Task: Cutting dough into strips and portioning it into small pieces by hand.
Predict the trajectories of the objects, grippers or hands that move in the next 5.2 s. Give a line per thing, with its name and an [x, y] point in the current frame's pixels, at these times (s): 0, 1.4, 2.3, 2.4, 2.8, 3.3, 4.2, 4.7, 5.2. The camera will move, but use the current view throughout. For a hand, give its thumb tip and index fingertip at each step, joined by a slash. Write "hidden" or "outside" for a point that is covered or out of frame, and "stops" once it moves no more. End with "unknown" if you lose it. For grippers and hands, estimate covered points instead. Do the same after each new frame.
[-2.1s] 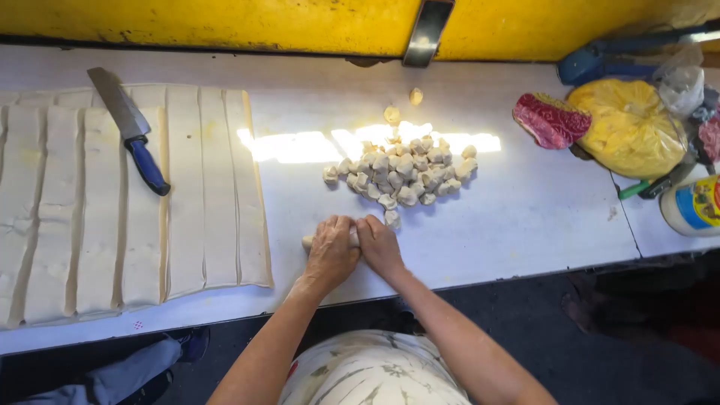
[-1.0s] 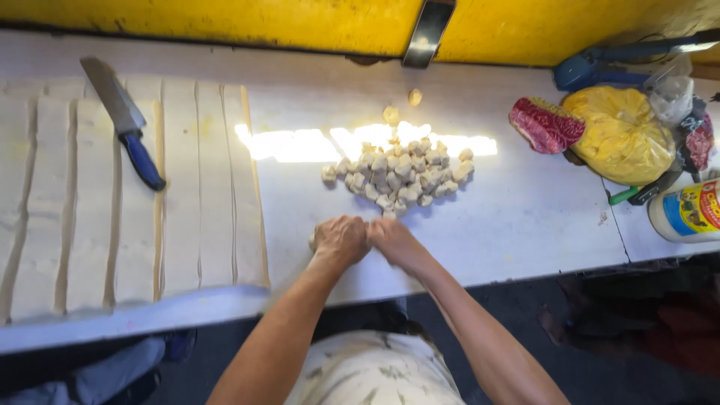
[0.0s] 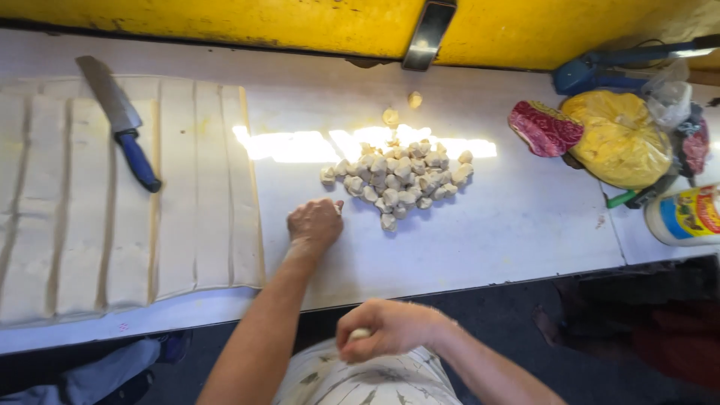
blue-handled knife: [122, 124] [122, 124] [122, 124] [122, 124] [122, 124] [122, 124] [128, 116] [260, 144] [226, 135]
short dough roll: [318, 217] [362, 241] [343, 238] [349, 231] [350, 225] hidden hidden hidden hidden
left hand: [340, 204]/[331, 214] [360, 249]/[365, 211] [352, 227]/[346, 240] [357, 226]/[346, 239] [371, 224]/[350, 223] [349, 231]/[342, 238] [255, 252]/[255, 242] [226, 245]/[227, 240] [203, 243]/[209, 236]
right hand: [344, 355]/[344, 356] [363, 231]/[359, 225] [345, 217]/[350, 235] [355, 214]/[359, 231] [381, 218]/[409, 181] [469, 140]/[483, 125] [130, 140]/[121, 106] [245, 134]/[255, 104] [201, 133]/[205, 92]

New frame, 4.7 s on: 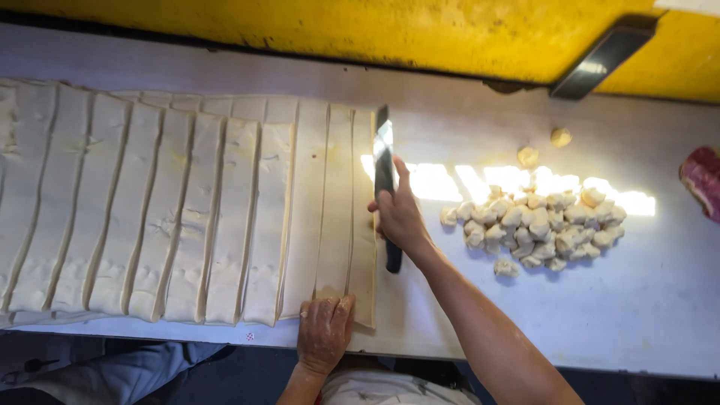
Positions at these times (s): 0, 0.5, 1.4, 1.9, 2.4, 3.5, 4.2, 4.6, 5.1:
blue-handled knife: [387, 189] [351, 170] [364, 402] [342, 221] [333, 141] [303, 156] outside [308, 237] [252, 194]
left hand: [350, 302]/[352, 297] [331, 299]/[336, 291] [318, 325]/[318, 315] [301, 332]/[309, 315] [290, 325]/[303, 309] [234, 319]/[235, 305] [238, 336]/[242, 319] [233, 328]/[237, 311] [288, 167]/[294, 153]
right hand: [388, 195]/[397, 157] [337, 178]/[345, 135] outside/[354, 364] [328, 239]/[337, 193] [314, 146]/[314, 118] [280, 159]/[278, 126] outside/[299, 399] [297, 233]/[295, 254] [348, 133]/[346, 124]

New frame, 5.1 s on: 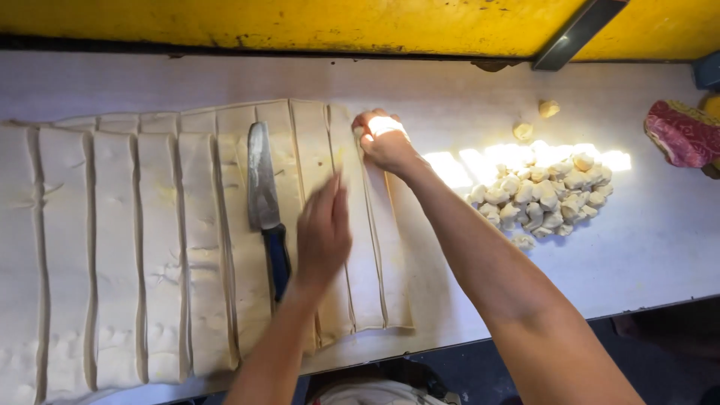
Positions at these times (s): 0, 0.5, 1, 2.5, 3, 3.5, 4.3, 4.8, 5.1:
long dough strip: [385, 225] [388, 263] [450, 283] [428, 315] [411, 314] [414, 312] [409, 307] [410, 299] [406, 298]
left hand: [342, 188]/[341, 171] [444, 183]/[436, 193] [459, 272]/[437, 246] [529, 335]/[521, 303] [570, 320]/[567, 298] [574, 292]/[556, 294] [568, 300]/[556, 295] [538, 292]/[531, 287] [545, 306]/[533, 296]
right hand: [361, 135]/[355, 126] [409, 256]/[430, 218] [573, 388]/[529, 330] [554, 327]/[567, 295] [581, 296]/[567, 295] [602, 297]/[597, 307] [570, 268]/[567, 285] [598, 260]/[596, 255] [544, 277]/[542, 290]

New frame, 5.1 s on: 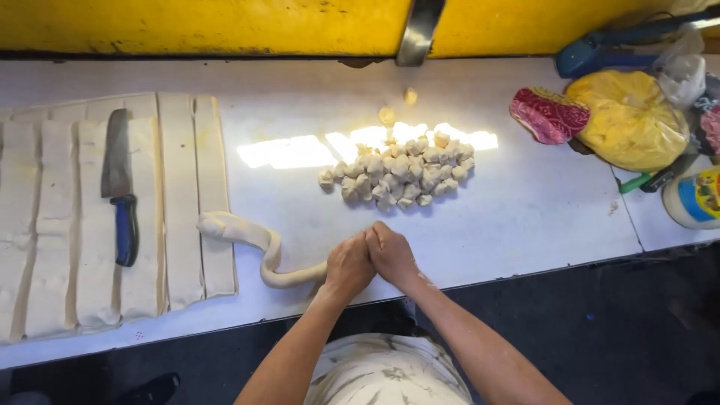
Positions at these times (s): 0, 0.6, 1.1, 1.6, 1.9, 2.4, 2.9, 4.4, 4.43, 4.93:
long dough strip: [270, 268] [270, 264] [263, 265] [269, 262] [269, 263] [263, 254] [263, 260] [258, 250] [258, 247] [255, 241]
left hand: [373, 257]/[366, 250] [350, 259]/[347, 251] [365, 261]/[345, 229] [359, 250]/[352, 254] [356, 272]/[339, 230] [339, 246]/[337, 255] [299, 250]/[263, 219] [338, 235]/[334, 248] [337, 234]/[333, 246] [308, 252]/[306, 246]
right hand: [369, 228]/[374, 244] [356, 236]/[357, 249] [353, 244]/[366, 222] [355, 228]/[359, 240] [342, 248]/[353, 220] [338, 231]/[341, 242] [369, 242]/[372, 209] [334, 221]/[338, 236] [332, 230]/[334, 242] [319, 225]/[322, 231]

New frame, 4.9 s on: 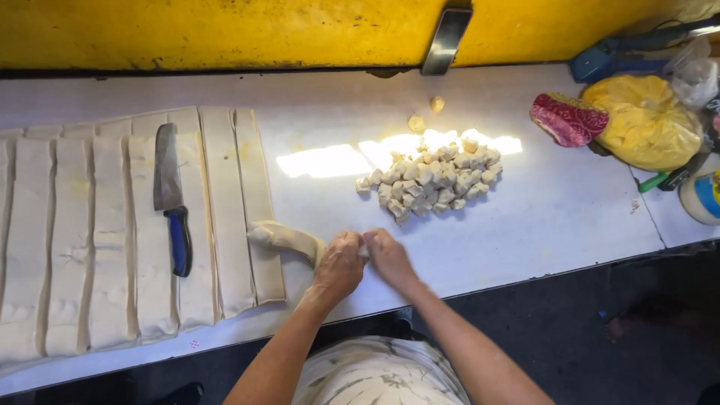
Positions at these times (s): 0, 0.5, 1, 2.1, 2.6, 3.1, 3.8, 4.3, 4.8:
long dough strip: [313, 247] [313, 250] [313, 244] [329, 249] [319, 245] [361, 256] [369, 246] [377, 246] [364, 259]
left hand: [361, 256]/[358, 251] [379, 234]/[374, 229] [375, 251]/[370, 241] outside [316, 263]/[321, 226] [357, 272]/[353, 245] [348, 263]/[341, 233] [358, 250]/[345, 229] [423, 262]/[420, 247]
right hand: [374, 229]/[373, 236] [380, 289]/[382, 293] [373, 226]/[376, 241] [427, 257]/[452, 253] [343, 270]/[342, 237] [356, 291]/[354, 256] [353, 278]/[348, 251] [386, 269]/[383, 246] [446, 243]/[436, 240]

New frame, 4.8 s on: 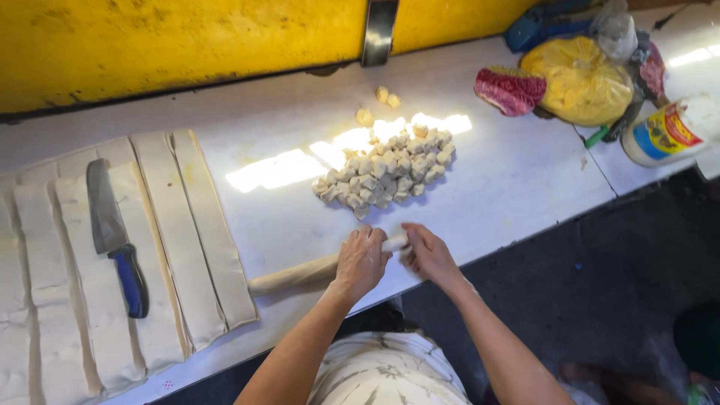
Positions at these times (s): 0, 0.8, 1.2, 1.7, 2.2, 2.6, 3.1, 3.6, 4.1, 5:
long dough strip: [326, 268] [326, 270] [317, 277] [308, 272] [307, 275] [296, 282] [290, 278] [284, 280] [267, 276] [272, 288]
left hand: [387, 259]/[381, 245] [403, 245]/[382, 218] [369, 258]/[362, 238] [375, 245]/[362, 234] [361, 250]/[353, 248] [351, 246]/[341, 230] [351, 235]/[344, 244] [331, 257]/[323, 248] [326, 228]/[318, 227] [328, 249]/[306, 229]
right hand: [405, 236]/[396, 235] [413, 285]/[410, 279] [370, 229]/[370, 238] [361, 279]/[359, 262] [351, 228]/[357, 239] [347, 235]/[351, 214] [340, 221]/[351, 233] [336, 221]/[337, 228] [331, 285]/[328, 278] [320, 235]/[328, 208]

